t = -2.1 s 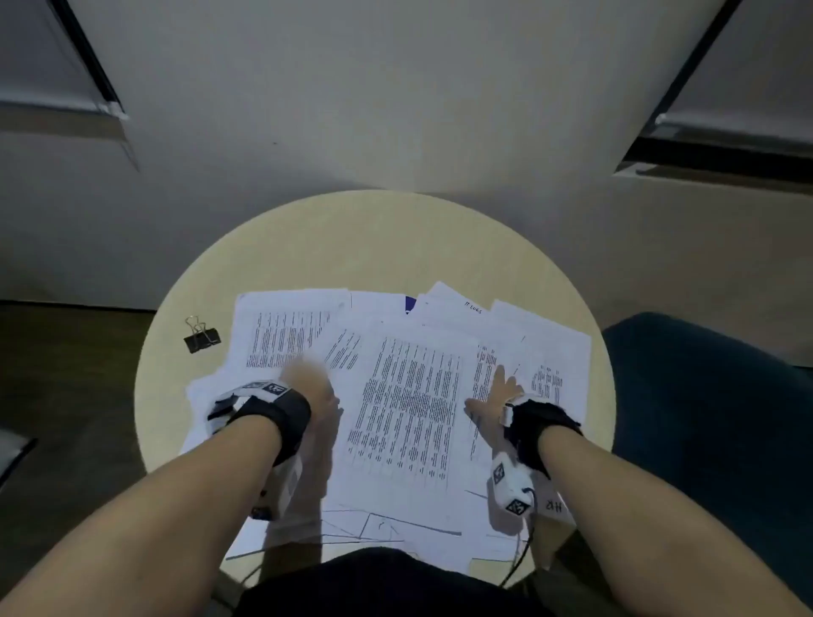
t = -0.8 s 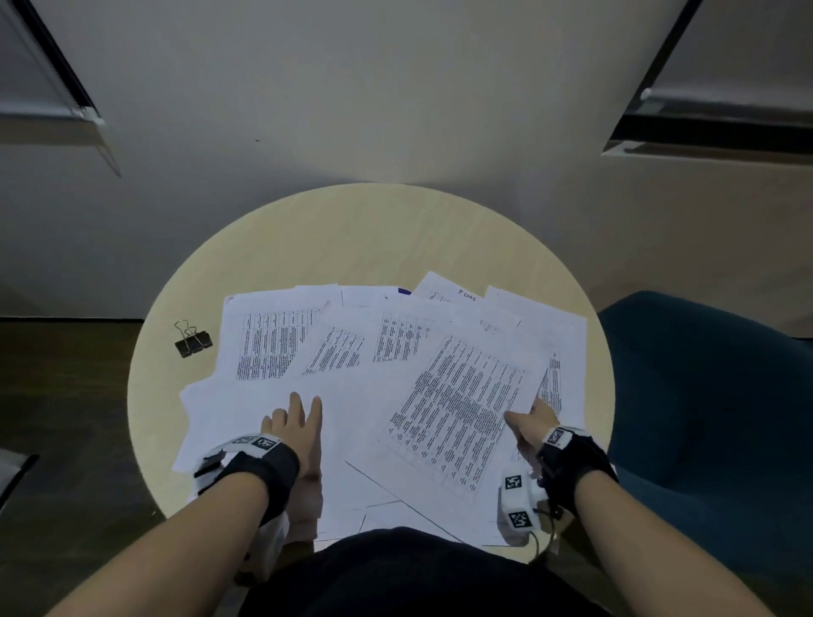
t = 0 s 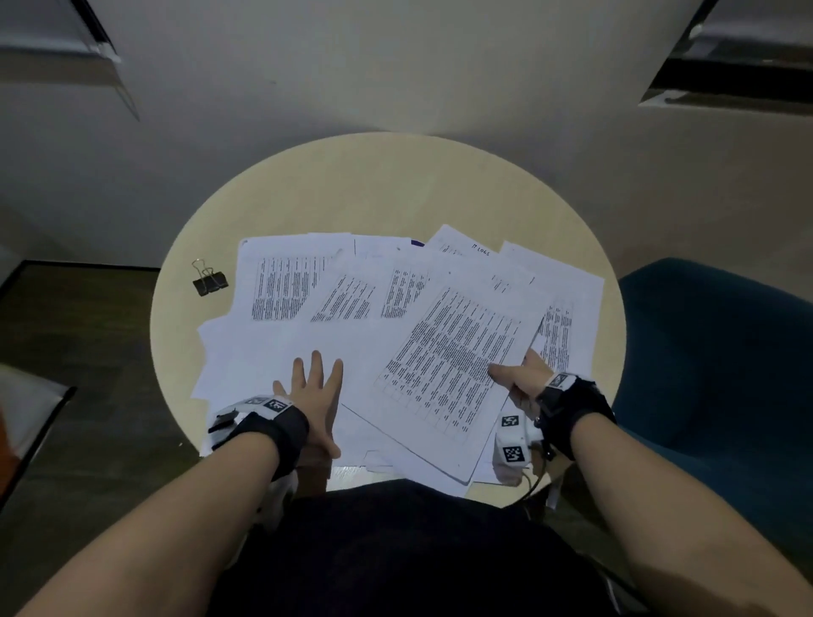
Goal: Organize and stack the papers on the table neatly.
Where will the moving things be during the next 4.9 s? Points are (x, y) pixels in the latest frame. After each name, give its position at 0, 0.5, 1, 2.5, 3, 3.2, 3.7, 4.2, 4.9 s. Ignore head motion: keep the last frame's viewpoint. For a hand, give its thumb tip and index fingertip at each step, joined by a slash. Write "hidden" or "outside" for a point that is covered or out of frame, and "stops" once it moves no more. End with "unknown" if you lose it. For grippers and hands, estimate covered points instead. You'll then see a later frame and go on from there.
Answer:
stack of printed sheets: (450, 359) (444, 362) (486, 335) (395, 279) (325, 377) (328, 378) (325, 369) (328, 381) (376, 411)
printed sheet with blank back: (299, 360) (292, 355) (293, 281) hidden hidden hidden hidden hidden hidden
printed table sheet: (404, 293) (404, 293) (404, 293) hidden (426, 324) (433, 319) (476, 331) (532, 302) (388, 244)
left hand: (339, 457)/(340, 362) (316, 399)/(318, 392) (222, 273)/(216, 289) (350, 256)/(347, 258) (276, 353)/(272, 349) (292, 358)/(279, 357) (265, 371)/(263, 367) (265, 389)/(269, 388) (352, 353)/(354, 351)
right hand: (492, 370)/(515, 352) (496, 378)/(512, 381) (511, 368)/(517, 370) (444, 257)/(448, 263) (441, 377)/(466, 325) (468, 358)/(496, 313) (511, 383)/(528, 375) (544, 345)/(571, 340) (425, 281)/(408, 283)

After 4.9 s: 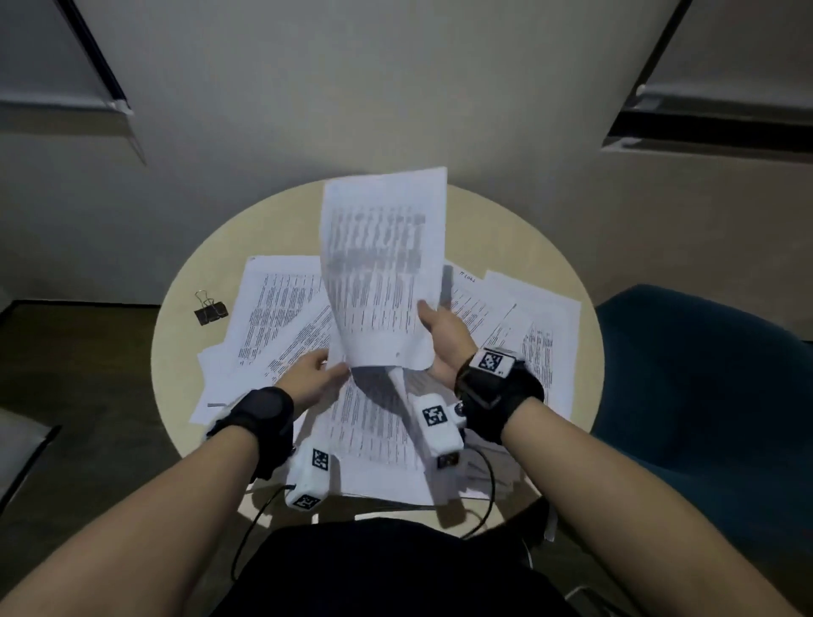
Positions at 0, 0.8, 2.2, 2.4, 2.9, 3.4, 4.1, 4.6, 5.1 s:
stack of printed sheets: (371, 430) (351, 355) (397, 250) (404, 266) (403, 269) (419, 282) (443, 349) (447, 375) (408, 384)
printed table sheet: (381, 267) (427, 331) hidden hidden hidden hidden hidden hidden hidden
printed table sheet: (305, 346) (305, 346) hidden hidden hidden hidden (345, 338) (332, 359) (320, 356)
left hand: (348, 371)/(350, 371) (363, 396)/(341, 371) (362, 253)/(350, 230) (370, 252)/(364, 230) (356, 273)/(356, 263) (378, 294)/(368, 276) (343, 351)/(327, 340) (314, 418)/(270, 368) (297, 387)/(265, 378)
right hand: (415, 302)/(399, 305) (470, 348)/(463, 337) (454, 227)/(471, 211) (435, 259)/(462, 244) (425, 295)/(443, 302) (440, 294)/(450, 294) (478, 357)/(491, 363) (480, 383)/(502, 395) (440, 384)/(457, 381)

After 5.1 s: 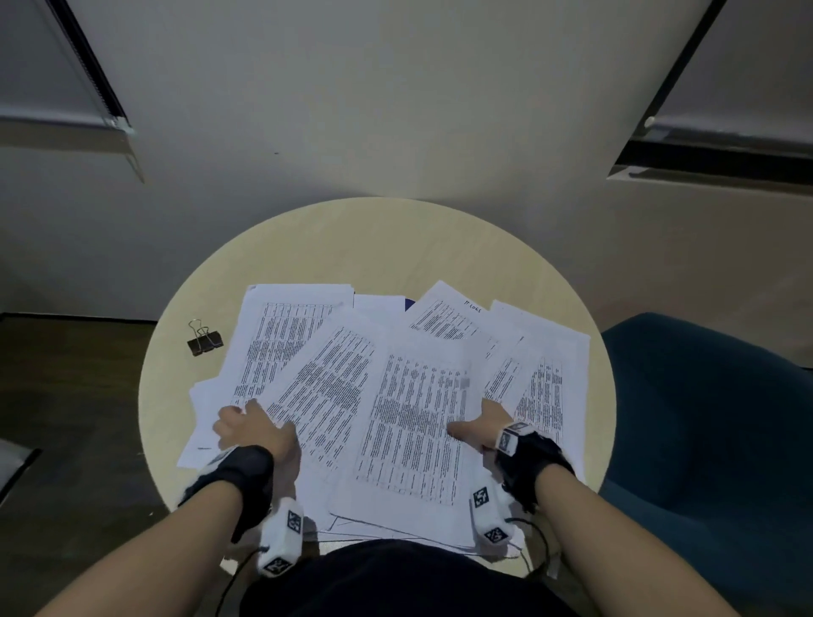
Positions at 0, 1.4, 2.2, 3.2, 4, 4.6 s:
stack of printed sheets: (413, 426) (384, 425) (319, 419) (321, 413) (288, 410) (354, 366)
printed sheets headed IT Logs: (447, 323) (447, 323) (428, 346) (456, 343) (341, 383) (329, 341)
left hand: (294, 428)/(260, 416) (274, 447)/(280, 445) (280, 404)/(254, 408) (280, 414)/(265, 416) (269, 374)/(263, 401) (304, 395)/(312, 376)
right hand: (447, 428)/(465, 424) (438, 422)/(455, 420) (424, 401)/(481, 403) (507, 409)/(502, 397) (421, 423)/(422, 416) (382, 392)/(423, 396)

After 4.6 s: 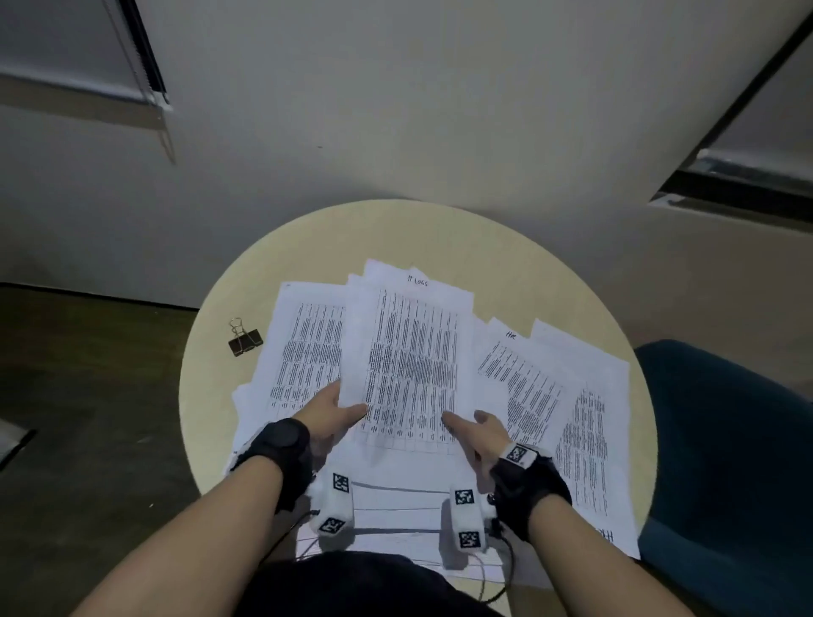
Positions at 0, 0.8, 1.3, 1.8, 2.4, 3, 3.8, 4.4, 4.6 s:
stack of printed sheets: (409, 382) (452, 417) (449, 419) (452, 417) (453, 418) (453, 417) (421, 389) (453, 296) (446, 311)
small bundle of printed sheets: (311, 350) (326, 363) (343, 361) (348, 348) (324, 317) (317, 284) (417, 375) hidden hidden
left hand: (364, 411)/(368, 389) (301, 429)/(251, 392) (271, 404)/(272, 409) (288, 377)/(285, 384) (259, 366)/(261, 364) (262, 315)/(264, 315) (363, 418)/(351, 423) (403, 307)/(401, 289) (408, 320)/(402, 300)
right hand: (438, 412)/(470, 415) (476, 448)/(496, 456) (481, 448)/(488, 461) (479, 450)/(496, 466) (480, 450)/(496, 462) (478, 452)/(498, 464) (468, 390)/(466, 381) (473, 310)/(477, 322) (470, 318)/(477, 320)

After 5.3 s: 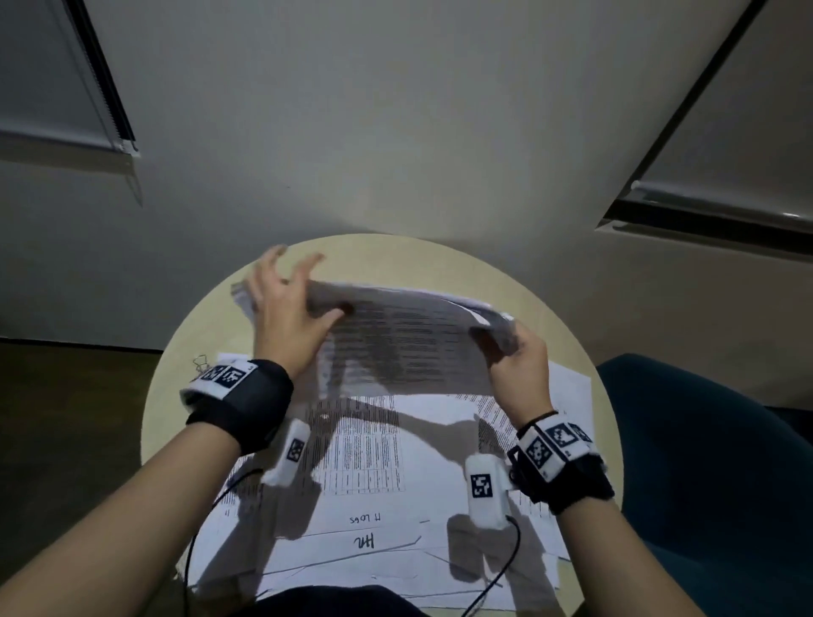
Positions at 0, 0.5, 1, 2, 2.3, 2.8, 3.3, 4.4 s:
stack of printed sheets: (394, 341) (390, 372) (394, 384) (420, 379) (410, 342) (410, 384) (419, 445) (385, 441)
printed table sheet: (358, 448) (358, 448) (358, 448) (358, 448) (358, 448) (358, 448) (358, 448) (338, 405)
left hand: (344, 306)/(323, 262) (320, 375)/(305, 346) (329, 397)/(321, 379) (351, 326)/(376, 322) (371, 307)/(333, 253) (381, 391)/(373, 377) (279, 451)/(252, 456) (308, 451)/(314, 456)
right hand: (472, 330)/(471, 321) (476, 394)/(484, 381) (473, 396)/(479, 392) (462, 359)/(458, 356) (467, 346)/(466, 338) (443, 404)/(454, 417) (465, 460)/(477, 469) (426, 435)/(428, 434)

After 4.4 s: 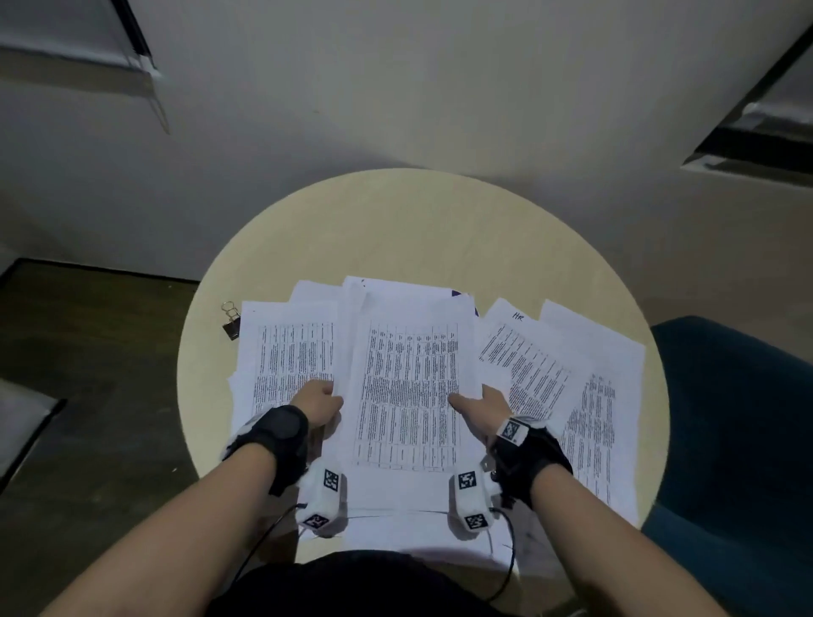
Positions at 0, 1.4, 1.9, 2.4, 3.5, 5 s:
stack of printed sheets: (409, 401) (444, 415) (443, 406) (409, 404) (435, 339) (420, 369)
printed table sheet: (290, 363) (315, 389) (327, 373) hidden hidden hidden
left hand: (332, 404)/(337, 412) (280, 370)/(261, 361) (277, 339)/(279, 337) (363, 359)/(347, 371) (406, 341)/(393, 333) (355, 366)/(350, 352)
right hand: (452, 398)/(455, 397) (479, 437)/(512, 473) (479, 426)/(513, 447) (445, 421)/(458, 423) (474, 342)/(487, 343) (488, 403)/(501, 379)

